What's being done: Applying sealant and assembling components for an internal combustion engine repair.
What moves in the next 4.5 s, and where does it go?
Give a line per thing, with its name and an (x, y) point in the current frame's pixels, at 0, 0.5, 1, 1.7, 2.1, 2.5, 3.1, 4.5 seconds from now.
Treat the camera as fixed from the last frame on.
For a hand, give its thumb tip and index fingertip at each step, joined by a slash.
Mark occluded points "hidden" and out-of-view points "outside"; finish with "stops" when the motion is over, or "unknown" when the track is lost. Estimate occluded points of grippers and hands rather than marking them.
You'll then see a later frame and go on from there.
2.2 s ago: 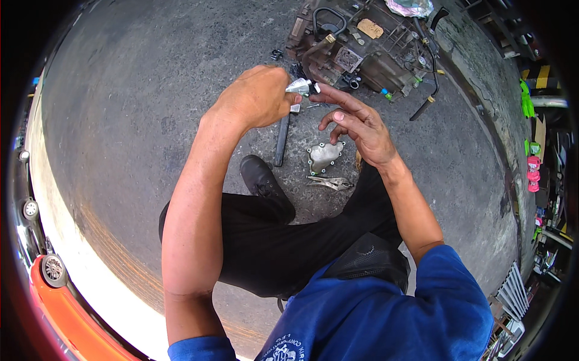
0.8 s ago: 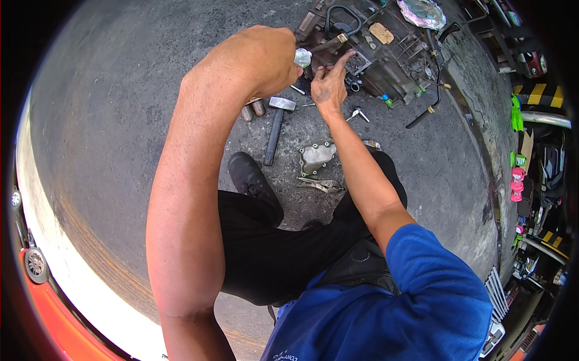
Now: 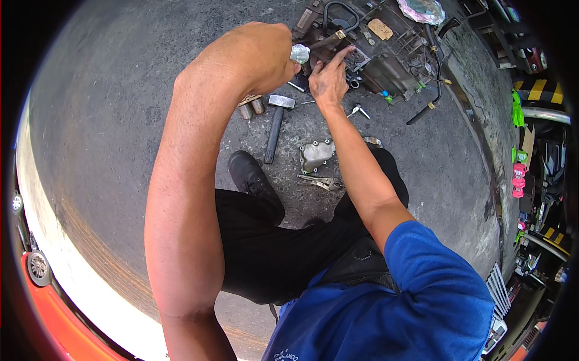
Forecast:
left hand: (296, 65)/(272, 59) (297, 64)/(272, 58) (289, 57)/(264, 63) (285, 58)/(263, 61) (285, 56)/(265, 58) (283, 59)/(261, 63) (285, 56)/(263, 61) (287, 53)/(264, 57)
right hand: (319, 63)/(355, 48) (321, 66)/(352, 46) (335, 75)/(353, 48) (331, 74)/(351, 48) (336, 76)/(352, 47) (340, 76)/(353, 47) (341, 77)/(347, 48) (343, 83)/(346, 52)

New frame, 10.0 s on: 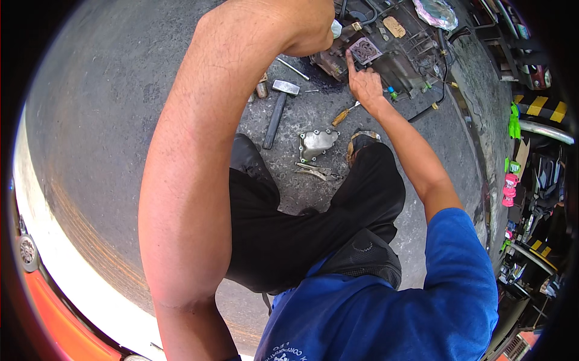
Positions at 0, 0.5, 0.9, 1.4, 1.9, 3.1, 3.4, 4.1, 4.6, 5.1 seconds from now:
silver sealant tube: (337, 29) (334, 28) (333, 28) (331, 27) (326, 23) (327, 45) (324, 42) (320, 37) (321, 36) (321, 32)
left hand: (316, 36)/(291, 30) (314, 37)/(289, 30) (312, 36)/(288, 31) (313, 36)/(285, 32) (315, 34)/(291, 27) (324, 57)/(307, 41) (318, 55)/(298, 38) (315, 46)/(288, 37) (318, 48)/(291, 37) (309, 42)/(285, 37)
right hand: (356, 76)/(349, 49) (362, 80)/(351, 53) (360, 79)/(350, 52) (361, 78)/(349, 53) (359, 80)/(360, 59) (374, 95)/(356, 66) (336, 80)/(351, 72) (333, 66)/(357, 67) (328, 55)/(353, 64) (325, 53)/(342, 55)

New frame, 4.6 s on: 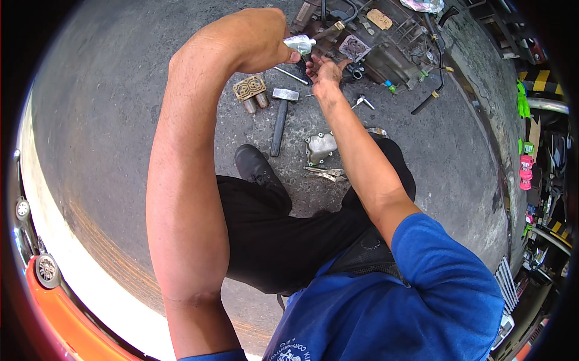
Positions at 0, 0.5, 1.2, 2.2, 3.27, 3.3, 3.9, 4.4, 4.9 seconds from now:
silver sealant tube: (298, 44) (295, 42) (296, 41) (296, 39) (297, 40) (297, 40) (295, 39) (281, 34) (266, 38)
left hand: (297, 56)/(271, 50) (283, 54)/(263, 52) (283, 52)/(262, 51) (285, 51)/(266, 50) (285, 50)/(265, 49) (285, 49)/(265, 49) (287, 51)/(267, 48) (280, 47)/(257, 42) (276, 53)/(248, 43)
right hand: (321, 58)/(348, 63) (317, 56)/(336, 55) (317, 58)/(344, 58) (315, 56)/(339, 53) (317, 53)/(342, 54) (316, 53)/(341, 54) (318, 59)/(337, 53) (350, 66)/(345, 63) (350, 66)/(345, 60)

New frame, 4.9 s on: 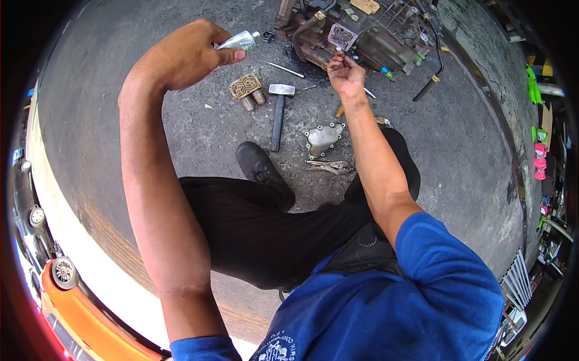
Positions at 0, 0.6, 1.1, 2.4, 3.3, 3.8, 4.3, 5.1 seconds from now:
silver sealant tube: (238, 42) (238, 43) (242, 42) (248, 40) stops
right hand: (344, 56)/(338, 50) (350, 59)/(347, 53) (350, 61)/(347, 54) (352, 59)/(349, 53) (356, 61)/(346, 52) (362, 55)/(346, 48) stops

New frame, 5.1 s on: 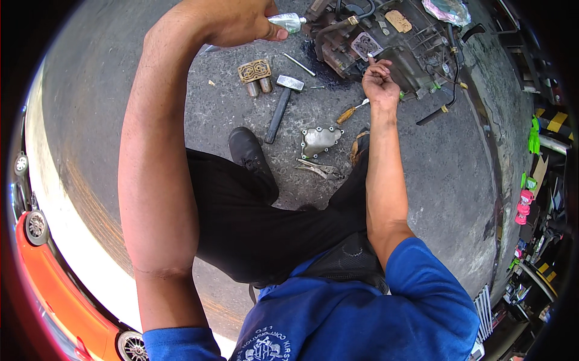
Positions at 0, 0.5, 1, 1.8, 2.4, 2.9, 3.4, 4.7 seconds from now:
silver sealant tube: (286, 23) (289, 20) (291, 16) (270, 11) (251, 13) (253, 13) (255, 13) (258, 11)
left hand: (282, 35)/(258, 29) (284, 31)/(260, 26) (284, 30)/(249, 27) (273, 28)/(250, 16) (257, 26)/(240, 17) (260, 26)/(242, 17) stops
right hand: (382, 67)/(367, 56) (394, 65)/(377, 54) (395, 57)/(380, 44) (358, 46)/(377, 54) (347, 41)/(376, 52) (346, 39)/(377, 54) (341, 39)/(376, 47) (333, 36)/(372, 37)

